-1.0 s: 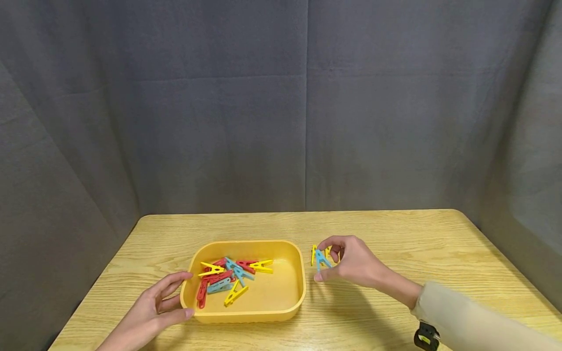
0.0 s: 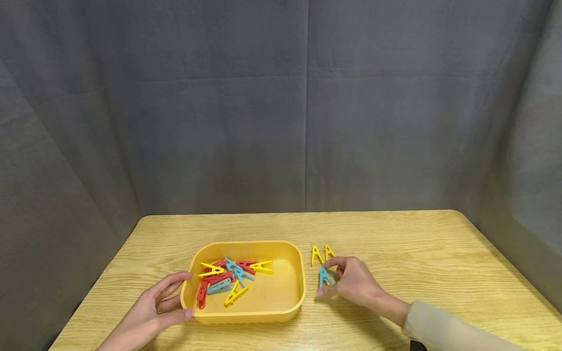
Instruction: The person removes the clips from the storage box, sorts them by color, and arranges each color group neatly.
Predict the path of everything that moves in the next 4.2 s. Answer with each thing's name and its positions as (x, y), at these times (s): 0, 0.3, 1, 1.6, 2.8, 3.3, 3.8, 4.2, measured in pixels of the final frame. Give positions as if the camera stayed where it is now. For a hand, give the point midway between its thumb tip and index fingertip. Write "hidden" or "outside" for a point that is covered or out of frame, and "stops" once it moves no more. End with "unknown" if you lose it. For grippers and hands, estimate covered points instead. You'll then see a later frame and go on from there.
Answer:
right hand: (317, 275) (317, 276) (315, 278) (315, 278) (315, 277) (316, 275) (308, 259) (283, 255)

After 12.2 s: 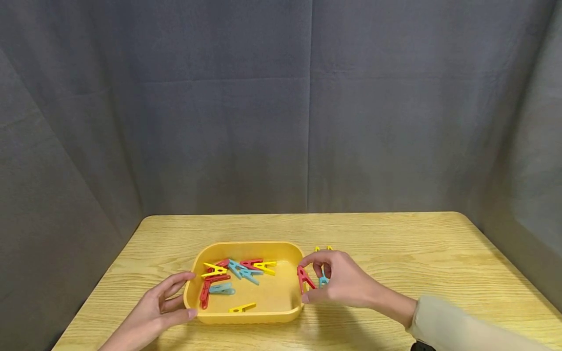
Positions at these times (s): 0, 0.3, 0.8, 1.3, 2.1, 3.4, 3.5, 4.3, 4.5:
red clothespin: (305, 279) (318, 284) (329, 299) (331, 308) stops
right hand: (300, 278) (313, 282) (323, 295) (323, 305) (322, 307) (322, 306) (322, 307) (311, 274) (294, 270)

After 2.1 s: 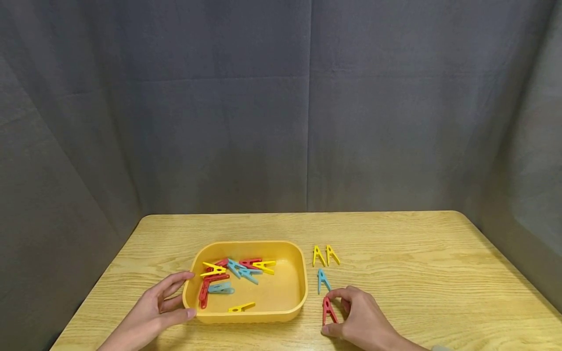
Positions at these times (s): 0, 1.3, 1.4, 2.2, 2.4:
right hand: (322, 306) (321, 305) (321, 306) (310, 273) (294, 270)

